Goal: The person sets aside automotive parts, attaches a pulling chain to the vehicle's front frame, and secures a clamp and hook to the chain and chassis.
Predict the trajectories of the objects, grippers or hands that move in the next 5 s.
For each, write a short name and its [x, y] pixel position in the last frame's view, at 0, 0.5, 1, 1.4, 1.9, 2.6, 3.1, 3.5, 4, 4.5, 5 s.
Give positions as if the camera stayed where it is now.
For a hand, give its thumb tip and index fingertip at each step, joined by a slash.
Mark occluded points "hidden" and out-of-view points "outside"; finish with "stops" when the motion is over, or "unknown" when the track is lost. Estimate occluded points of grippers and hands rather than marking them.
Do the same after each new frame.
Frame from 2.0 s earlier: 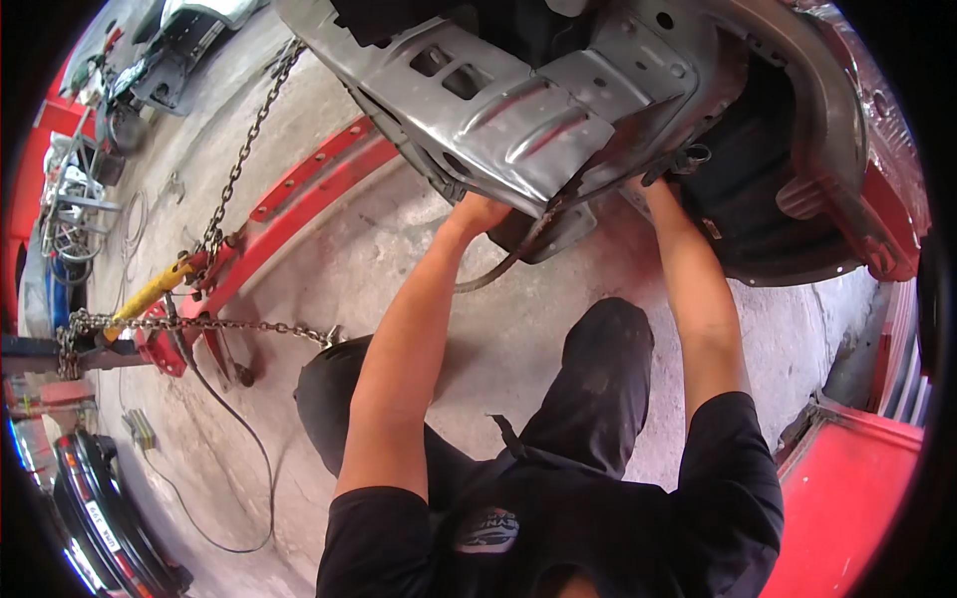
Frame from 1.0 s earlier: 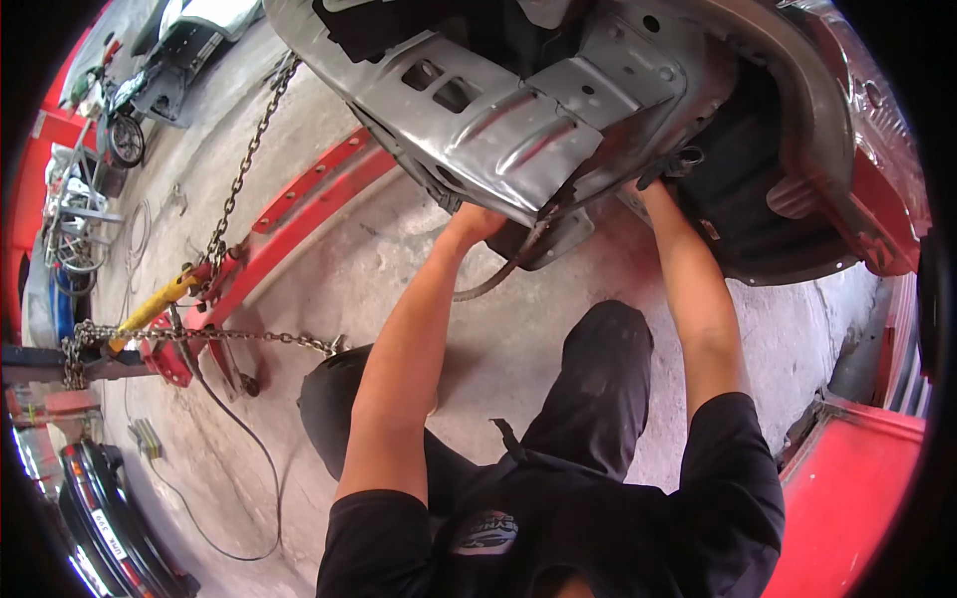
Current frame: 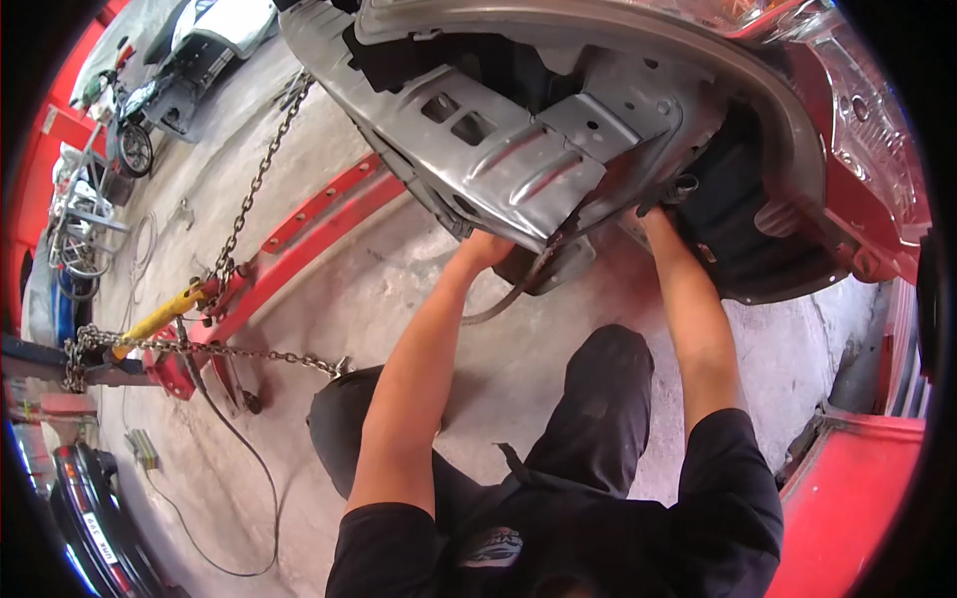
steel pulling chain with hook: [338, 369] [338, 369] [338, 369] [338, 369] [338, 369] [344, 375] [348, 349] [367, 315] [374, 293] [387, 299] [380, 300]
steel cable loop: [481, 317] [481, 310] [475, 314] [448, 298] [448, 298] [448, 298] [444, 286] [440, 277] [414, 253] [436, 252] [432, 255]
left hand: [519, 225]/[523, 209] [514, 223]/[520, 215] [508, 234]/[499, 221] [395, 328]/[383, 306] [331, 427]/[323, 421] [351, 381]/[343, 380] [353, 349]/[354, 344] [387, 319]/[390, 317] [393, 301]/[390, 298] [402, 307]/[391, 299] [397, 310]/[393, 306]

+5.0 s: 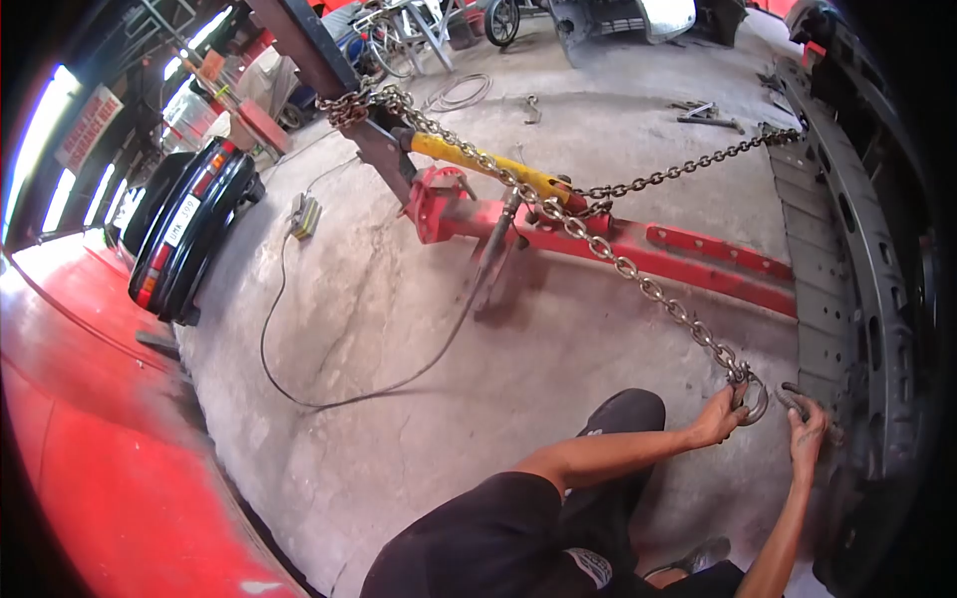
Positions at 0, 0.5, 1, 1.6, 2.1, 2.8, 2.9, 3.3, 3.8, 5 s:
steel pulling chain with hook: [745, 390] [734, 395] [733, 394] [739, 389] [733, 393] [749, 386] [753, 385] [762, 390] [792, 400] [788, 349]
steel cable loop: [787, 395] [788, 392] [783, 390] [779, 401] [782, 391] [783, 389] [784, 388] [789, 385] [807, 385] [812, 385]
left hand: [744, 408]/[738, 399] [737, 416]/[729, 411] [736, 412]/[729, 411] [745, 408]/[738, 407] [733, 414]/[728, 412] [752, 400]/[750, 399] [753, 398]/[750, 399] [755, 397]/[751, 399] [779, 408]/[776, 416] [794, 362]/[773, 350]
right hand: [792, 416]/[800, 400] [789, 413]/[797, 400] [776, 420]/[783, 406] [774, 422]/[783, 409] [771, 420]/[778, 403] [767, 419]/[770, 405] [767, 418]/[769, 405] [772, 393]/[768, 406] [786, 394]/[789, 403] [805, 398]/[803, 399]

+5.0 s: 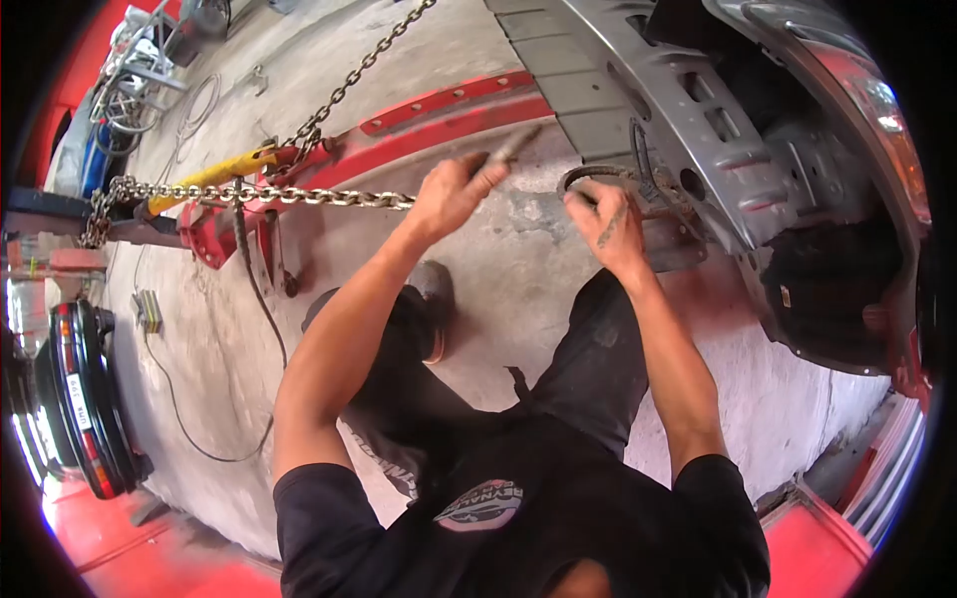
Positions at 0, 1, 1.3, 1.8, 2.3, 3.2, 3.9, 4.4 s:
steel pulling chain with hook: [486, 167] [500, 186] [494, 205] [493, 275] [475, 317] [413, 370] [417, 421] [437, 409]
steel cable loop: [574, 178] [565, 206] [566, 210] stops
left hand: [514, 173]/[498, 170] [519, 206]/[495, 195] [507, 229]/[486, 213] [490, 294]/[478, 258] [460, 319]/[444, 285] [325, 326]/[340, 332] [317, 371]/[327, 387] [344, 352]/[349, 365]
right hand: [570, 198]/[575, 198] [565, 232]/[560, 211] [563, 237]/[558, 221] [478, 256]/[454, 216] [465, 324]/[444, 271] [409, 380]/[400, 356] [440, 452]/[439, 442] [453, 442]/[430, 413]

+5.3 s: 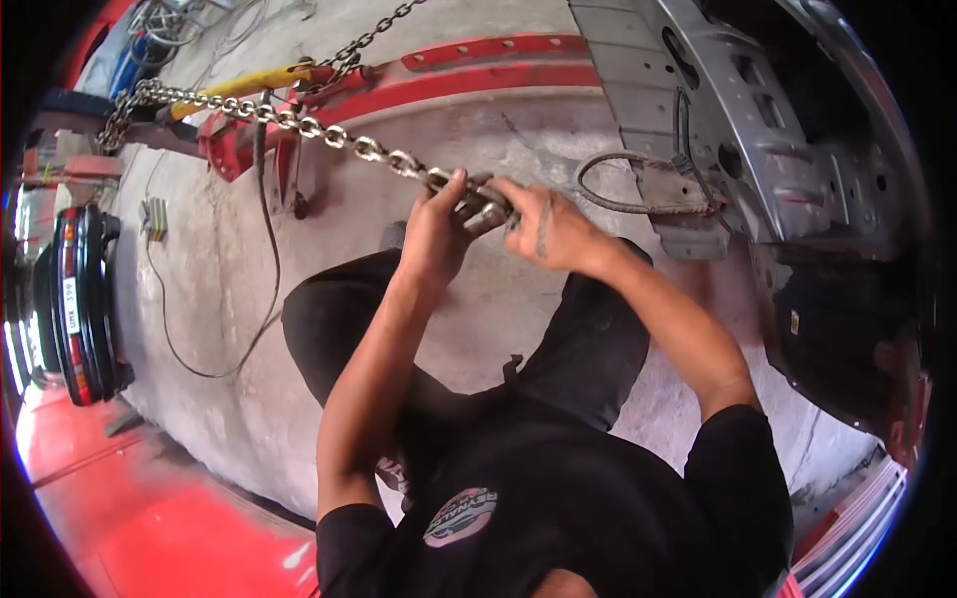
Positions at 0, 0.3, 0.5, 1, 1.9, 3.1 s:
steel pulling chain with hook: [486, 202] [515, 166] [523, 172] [541, 153] [551, 156] [524, 173]
steel cable loop: [589, 176] [589, 176] [583, 174] [597, 161] [603, 139] [600, 162]
left hand: [463, 177]/[469, 180] [503, 153]/[488, 144] [502, 146]/[483, 142] [522, 126]/[511, 129] [528, 107]/[527, 115] [514, 130]/[521, 143]
right hand: [519, 235]/[498, 189] [535, 188]/[517, 157] [572, 176]/[574, 154] [597, 187]/[598, 167] [591, 157]/[599, 141] [589, 186]/[594, 168]

